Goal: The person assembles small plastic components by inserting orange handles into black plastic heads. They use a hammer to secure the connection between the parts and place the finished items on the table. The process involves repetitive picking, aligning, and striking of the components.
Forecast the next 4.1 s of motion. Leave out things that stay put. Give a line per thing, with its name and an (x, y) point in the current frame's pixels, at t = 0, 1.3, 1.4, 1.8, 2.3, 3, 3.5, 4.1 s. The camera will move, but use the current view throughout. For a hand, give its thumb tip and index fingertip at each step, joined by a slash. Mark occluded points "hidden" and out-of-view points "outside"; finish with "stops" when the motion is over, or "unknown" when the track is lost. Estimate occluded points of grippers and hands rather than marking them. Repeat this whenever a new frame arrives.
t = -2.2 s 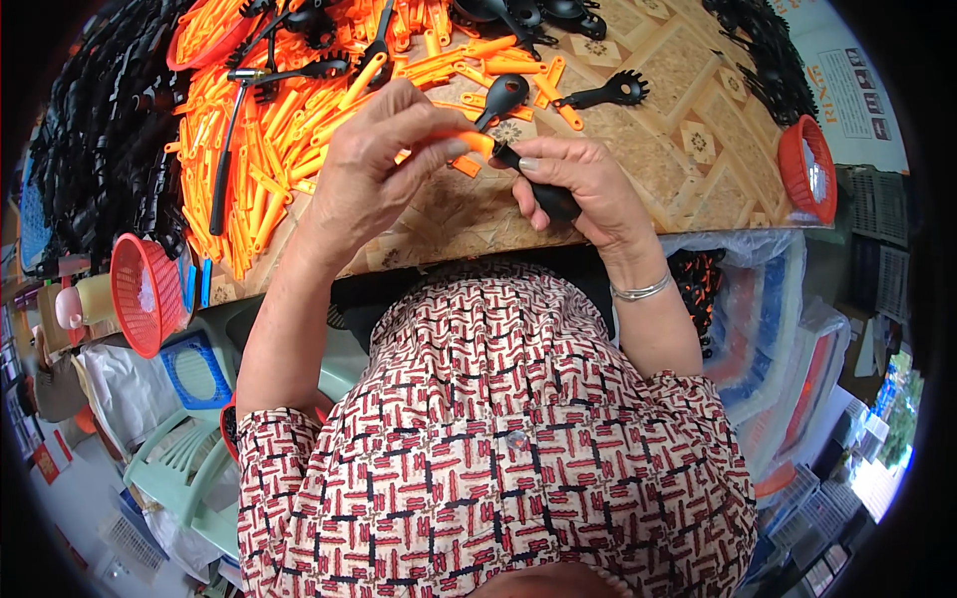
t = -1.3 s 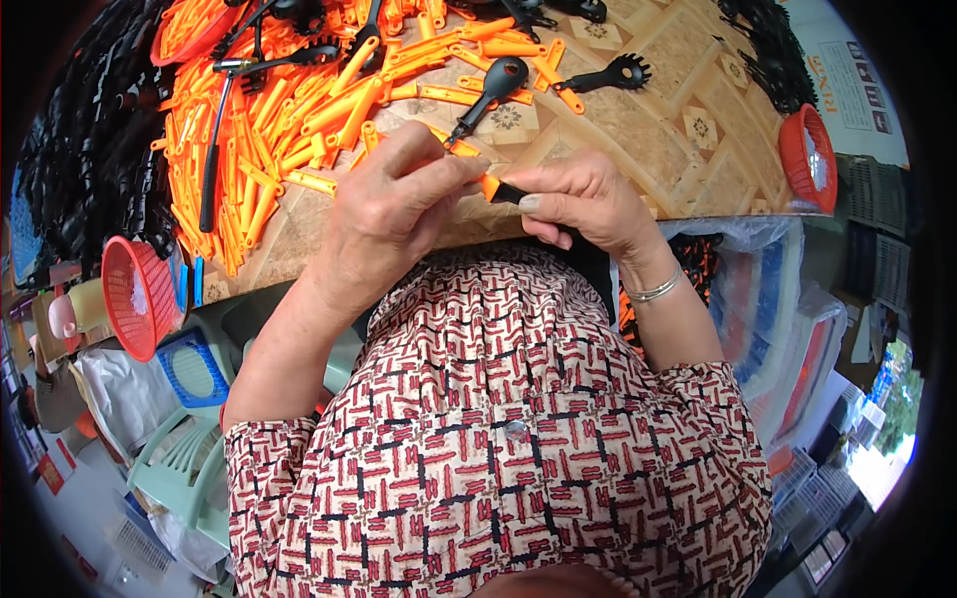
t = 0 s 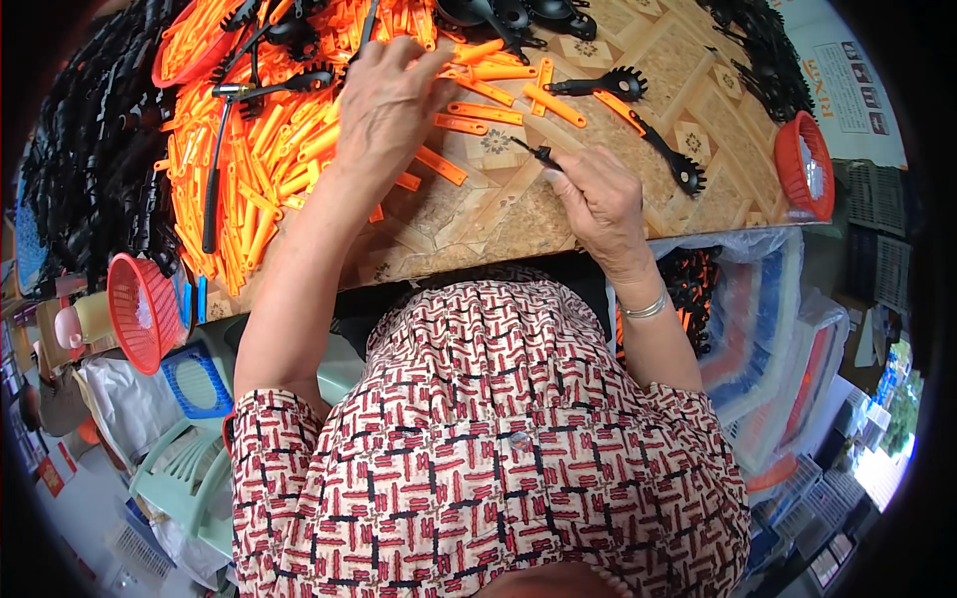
black pasta server head: (556, 166) (579, 188) (573, 189) (535, 214) (531, 199) (525, 209) (525, 219) (581, 185)
orange plastic handle: hidden (490, 65) (464, 62) (445, 156) (463, 167) (471, 196) (481, 203) (528, 170)
left hand: (442, 78)/(448, 53) (484, 90)/(487, 75) (469, 73)/(468, 58) (450, 160)/(446, 148) (441, 182)/(447, 152) (447, 197)/(461, 178) (467, 215)/(469, 186) (435, 217)/(452, 174)
right hand: (546, 171)/(551, 156) (556, 154)/(549, 150) (547, 161)/(542, 155) (502, 188)/(492, 171) (506, 186)/(496, 169) (496, 219)/(491, 202) (500, 226)/(509, 205) (567, 183)/(571, 152)

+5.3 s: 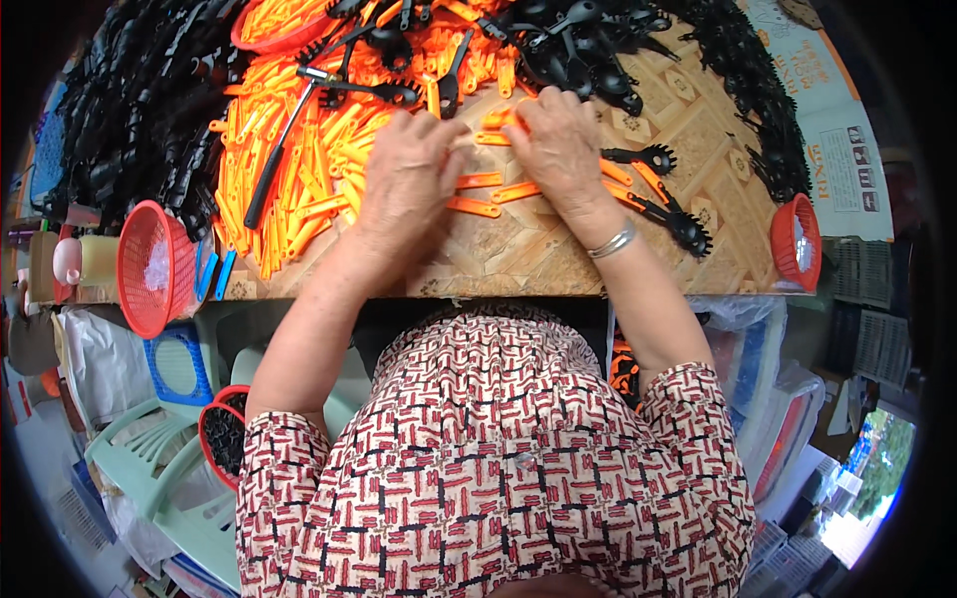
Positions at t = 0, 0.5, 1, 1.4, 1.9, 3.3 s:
black pasta server head: hidden (572, 67) (599, 74) (579, 121) (570, 133) (618, 194)
orange plastic handle: hidden (435, 117) (473, 139) (505, 150) (499, 153) (536, 226)
left hand: (456, 151)/(461, 130) (447, 127)/(436, 109) (475, 142)/(478, 133) (504, 158)/(497, 140) (492, 160)/(487, 148) (493, 49)/(502, 34)
right hand: (504, 127)/(524, 123) (545, 81)/(558, 75) (572, 82)/(572, 81) (549, 126)/(550, 120) (538, 136)/(538, 126) (585, 202)/(588, 193)

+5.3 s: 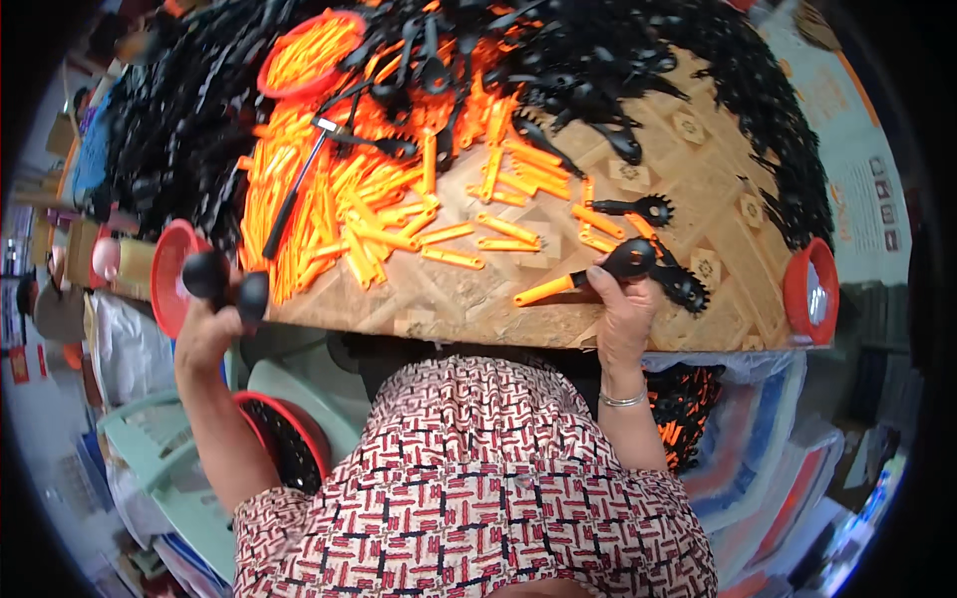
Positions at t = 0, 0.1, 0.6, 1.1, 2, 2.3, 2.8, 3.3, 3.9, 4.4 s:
black pasta server head: (627, 262) (625, 258) (637, 248) (655, 279) (576, 300) (598, 304) (595, 335) (588, 344) hidden hidden
orange plastic handle: (544, 290) (542, 291) (571, 275) (581, 267) (529, 280) (564, 264) (585, 260) (566, 265) (643, 309) (643, 309)
pair of black spoon heads: (224, 287) (265, 357) hidden hidden hidden hidden hidden hidden hidden hidden
orange plastic handle: hidden hidden hidden hidden (483, 190) (473, 190) (492, 285) (506, 290) (457, 277) (466, 264)
left hand: (249, 289)/(251, 268) (273, 383)/(271, 372) (322, 367)/(306, 361) (370, 379)/(388, 346) (488, 186)/(484, 171) (463, 198)/(467, 179) (486, 289)/(490, 276) (489, 290)/(505, 275) (445, 280)/(445, 267) (454, 272)/(453, 260)
right hand: (590, 269)/(597, 263) (600, 262)/(608, 253) (629, 244)/(635, 231) (651, 282)/(634, 270) (559, 302)/(572, 289) (575, 291)/(588, 267) (593, 282)/(562, 288) (574, 301)/(559, 314) (630, 198)/(638, 180) (543, 143)/(555, 129)

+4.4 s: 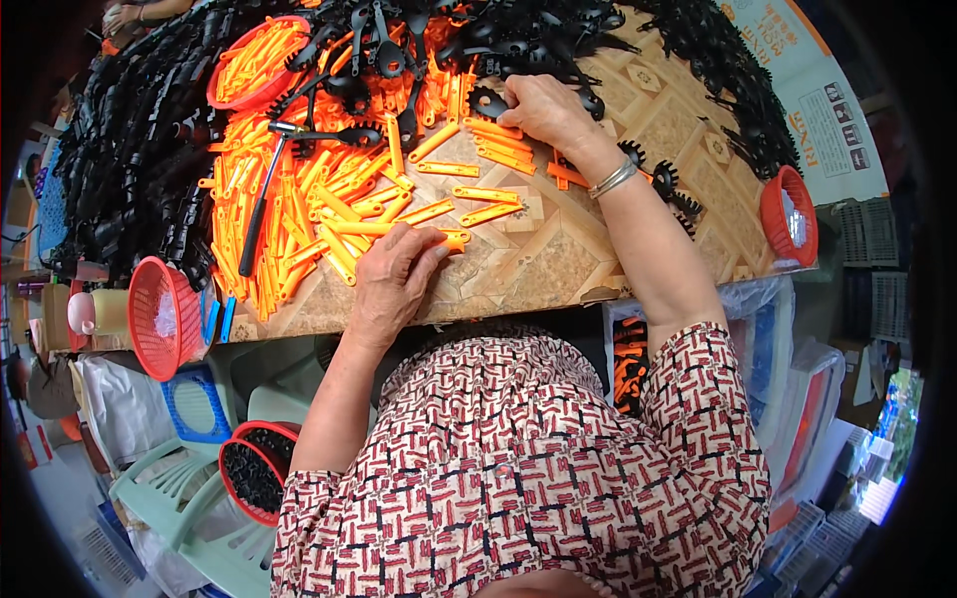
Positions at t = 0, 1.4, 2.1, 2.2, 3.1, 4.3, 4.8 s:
orange plastic handle: (449, 239) (456, 253) (462, 271) (464, 275) (605, 128) (592, 133) (592, 133)
black pasta server head: (490, 103) (538, 294) (533, 305) (534, 307) (634, 171) (645, 187) (645, 187)
black pasta server head: (407, 124) (407, 124) (407, 124) (407, 124) (407, 124) (573, 199) (554, 257)
left hand: (438, 249)/(434, 238) (450, 259)/(457, 239) (447, 277)/(460, 262) (452, 279)/(465, 264) (400, 134)/(370, 128) (460, 207)/(458, 190) (471, 210)/(482, 190)
right hand: (505, 112)/(515, 97) (511, 268)/(487, 255) (504, 282)/(480, 270) (501, 287)/(477, 277) (634, 182)/(647, 153) (574, 161)/(554, 165) (537, 229)/(519, 234)

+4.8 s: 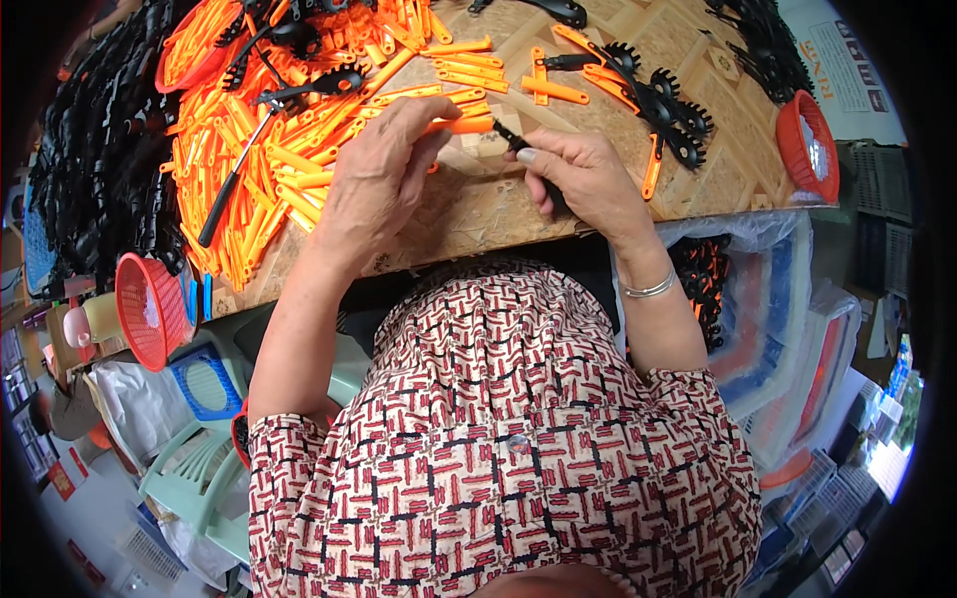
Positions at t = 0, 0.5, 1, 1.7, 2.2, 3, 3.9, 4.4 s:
black pasta server head: (547, 182) (567, 181) (589, 169) (561, 168) (537, 177) (534, 178) (618, 125) hidden
orange plastic handle: (461, 126) (442, 148) (457, 137) (457, 137) hidden hidden hidden hidden
orange plastic handle: hidden hidden hidden (468, 72) (506, 134) (516, 145) (546, 89) hidden
bunch of orange handles: hidden hidden hidden (477, 114) hidden hidden (454, 117) (326, 157)
left hand: (440, 136)/(450, 112) (431, 156)/(439, 138) (451, 96)/(470, 74) (473, 76)/(452, 64) (482, 136)/(502, 114) (494, 140)/(514, 124) (460, 162)/(433, 87) (313, 167)/(314, 136)
right hand: (523, 151)/(504, 159) (544, 136)/(519, 144) (608, 126)/(580, 119) (562, 128)/(537, 125) (523, 154)/(503, 136) (518, 158)/(497, 153) (590, 128)/(581, 102) (591, 121)/(596, 89)

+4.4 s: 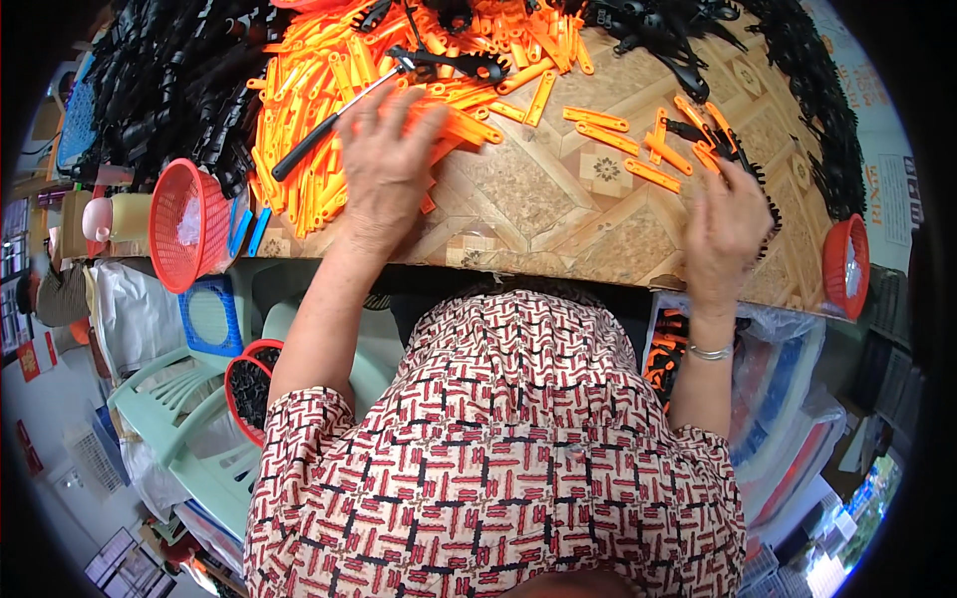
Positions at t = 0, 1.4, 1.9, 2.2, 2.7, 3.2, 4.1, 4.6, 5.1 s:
black pasta server head: hidden hidden hidden hidden (635, 26) (659, 40) (629, 186) (625, 205) (639, 259)
orange plastic handle: hidden (624, 84) (624, 84) (634, 81) (605, 73) (573, 65) (569, 131) (570, 153) (591, 215)
bunch of orange handles: (446, 132) (583, 128) (574, 117) (594, 151) stops
left hand: (428, 136)/(441, 106) (487, 80)/(483, 57) (536, 139)/(550, 113) (604, 88)/(630, 82) (575, 93)/(575, 79) (566, 62)/(562, 59) (554, 137)/(567, 120) (551, 154)/(565, 140) (572, 217)/(589, 204)
right hand: (693, 189)/(707, 164) (640, 119)/(632, 92) (673, 109)/(659, 91) (696, 37)/(686, 27) (610, 20)/(610, 8) (649, 13)/(651, 14) (617, 152)/(587, 133) (606, 174)/(579, 161) (626, 242)/(601, 217)

